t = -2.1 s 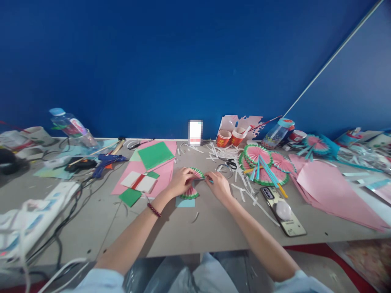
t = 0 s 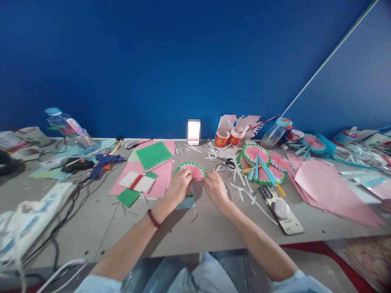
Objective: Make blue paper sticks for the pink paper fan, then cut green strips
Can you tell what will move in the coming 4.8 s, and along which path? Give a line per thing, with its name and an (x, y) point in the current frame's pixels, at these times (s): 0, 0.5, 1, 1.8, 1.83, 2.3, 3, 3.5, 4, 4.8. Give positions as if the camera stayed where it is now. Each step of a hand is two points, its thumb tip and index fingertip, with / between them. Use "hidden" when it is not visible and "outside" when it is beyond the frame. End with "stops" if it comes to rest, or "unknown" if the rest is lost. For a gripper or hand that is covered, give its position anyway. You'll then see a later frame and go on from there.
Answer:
pink pleated paper fan with green rim and blue stick: (192, 174) (191, 174) (192, 177) (193, 184) (193, 184) (192, 185) (187, 179) (184, 177) (187, 179) (195, 173)
left hand: (192, 180)/(194, 182) (191, 180)/(193, 183) (188, 173)/(191, 167) (188, 178)/(190, 170) (188, 178)/(190, 170) (188, 176)/(191, 170) (178, 168)/(180, 165) (173, 165)/(173, 164) (177, 166)/(177, 165) (182, 176)/(184, 175)
right hand: (202, 180)/(201, 184) (199, 181)/(199, 183) (202, 179)/(202, 182) (197, 184)/(199, 183) (197, 184)/(199, 184) (199, 183)/(198, 185) (208, 180)/(206, 178) (203, 184)/(201, 184) (206, 179)/(204, 180) (212, 176)/(209, 175)

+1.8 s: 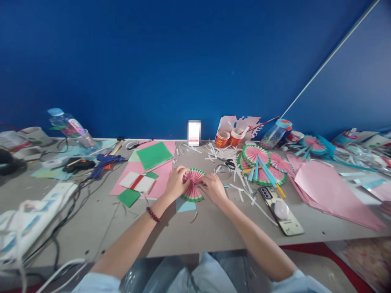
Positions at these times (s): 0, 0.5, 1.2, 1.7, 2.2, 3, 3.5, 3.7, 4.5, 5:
pink pleated paper fan with green rim and blue stick: (194, 184) (194, 185) (189, 179) (185, 177) (189, 179) (197, 173) (197, 173) (197, 173) (190, 166) (190, 166)
light blue paper strip: (185, 205) (185, 205) (185, 205) (185, 205) (185, 205) (184, 197) (183, 199) (184, 199) (176, 168) (192, 172)
left hand: (189, 178)/(190, 171) (189, 177)/(191, 170) (178, 168)/(180, 166) (173, 165)/(174, 164) (177, 166)/(177, 165) (183, 177)/(184, 176) (181, 186)/(180, 178) (180, 186)/(180, 177) (164, 160)/(164, 157) (178, 170)/(176, 170)
right hand: (198, 185)/(199, 184) (199, 184)/(198, 185) (209, 180)/(206, 179) (203, 184)/(201, 185) (207, 180)/(204, 181) (212, 177)/(210, 176) (212, 176)/(210, 178) (211, 176)/(209, 177) (205, 179)/(201, 173) (206, 174)/(208, 174)

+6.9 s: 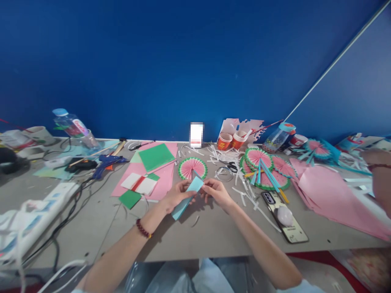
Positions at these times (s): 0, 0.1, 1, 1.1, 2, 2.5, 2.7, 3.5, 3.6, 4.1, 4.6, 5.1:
light blue paper strip: (188, 198) (188, 198) (187, 202) (187, 202) (187, 202) (187, 207) (188, 211) (193, 193) (193, 193) (198, 194) (202, 195) (203, 195)
left hand: (199, 193)/(197, 186) (200, 195)/(198, 187) (197, 189)/(197, 190) (197, 189)/(197, 190) (197, 189)/(198, 189) (194, 185)/(193, 188) (193, 186)/(191, 191) (196, 192)/(196, 185) (196, 191)/(195, 185) (200, 195)/(199, 189) (206, 196)/(203, 192) (206, 196)/(205, 192)
right hand: (202, 187)/(202, 188) (201, 187)/(202, 187) (201, 187)/(201, 188) (201, 187)/(201, 188) (201, 187)/(201, 188) (198, 189)/(200, 192) (198, 190)/(199, 193) (207, 181)/(209, 185) (207, 181)/(209, 184) (209, 179)/(209, 180) (210, 178)/(210, 179) (212, 177)/(212, 179)

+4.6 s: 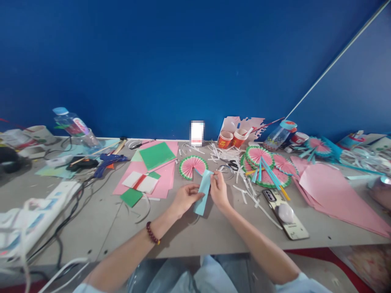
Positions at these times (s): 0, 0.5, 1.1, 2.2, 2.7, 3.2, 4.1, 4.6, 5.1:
light blue paper strip: (203, 193) (204, 193) (205, 192) (211, 188) (211, 187) (211, 190) (209, 196) stops
left hand: (207, 194)/(204, 190) (207, 194)/(206, 190) (207, 193)/(204, 189) (213, 202)/(208, 197) (213, 204)/(208, 192) (212, 200)/(206, 205) (210, 199)/(206, 210) (208, 197)/(203, 208) (206, 194)/(200, 204)
right hand: (211, 176)/(211, 177) (213, 175)/(213, 177) (213, 175)/(212, 176) (219, 172)/(218, 171) (220, 172)/(218, 171) (218, 173)/(217, 172) (213, 176)/(212, 176) stops

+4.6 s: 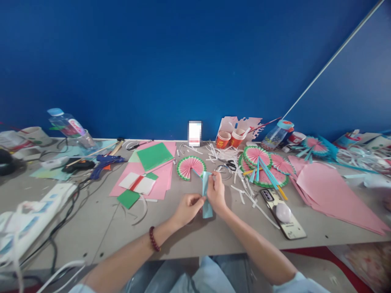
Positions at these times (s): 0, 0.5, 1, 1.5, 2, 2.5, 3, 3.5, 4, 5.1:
light blue paper strip: (206, 196) (205, 196) (198, 199) (198, 197) (198, 198) (203, 193) (203, 181) (197, 179) (195, 185) (185, 202)
left hand: (205, 197)/(201, 209) (204, 194)/(197, 205) (202, 191)/(198, 202) (198, 192)/(197, 198) (199, 192)/(195, 202) (200, 191)/(198, 199) (191, 182)/(191, 185) (186, 177)/(185, 175) (177, 171)/(187, 178) (197, 199)/(200, 196)
right hand: (210, 177)/(209, 177) (210, 177)/(208, 177) (207, 177)/(205, 176) (197, 189)/(196, 190) (202, 180)/(205, 185) (211, 172)/(211, 176) (215, 169)/(215, 172) (208, 177)/(211, 174) (212, 179)/(213, 178) (198, 188)/(198, 191)

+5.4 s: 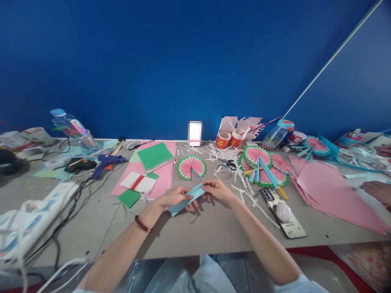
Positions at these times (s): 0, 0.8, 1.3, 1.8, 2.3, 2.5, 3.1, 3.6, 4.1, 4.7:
light blue paper strip: (186, 200) (188, 200) (189, 198) (188, 197) (191, 204) (191, 204) (191, 204) (191, 203) (191, 204) (195, 191)
left hand: (198, 197)/(199, 200) (196, 193)/(199, 203) (197, 195)/(196, 201) (198, 191)/(197, 191) (197, 192)/(199, 191) (197, 191)/(199, 192) (198, 192)/(197, 194) (199, 190)/(194, 192) (195, 188)/(196, 191) (193, 189)/(193, 190)
right hand: (201, 187)/(200, 191) (205, 190)/(201, 191) (203, 186)/(200, 188) (198, 188)/(198, 182) (198, 188)/(196, 181) (198, 188)/(196, 181) (198, 186)/(198, 182) (198, 185)/(199, 187) (198, 188)/(201, 190) (199, 190)/(200, 192)

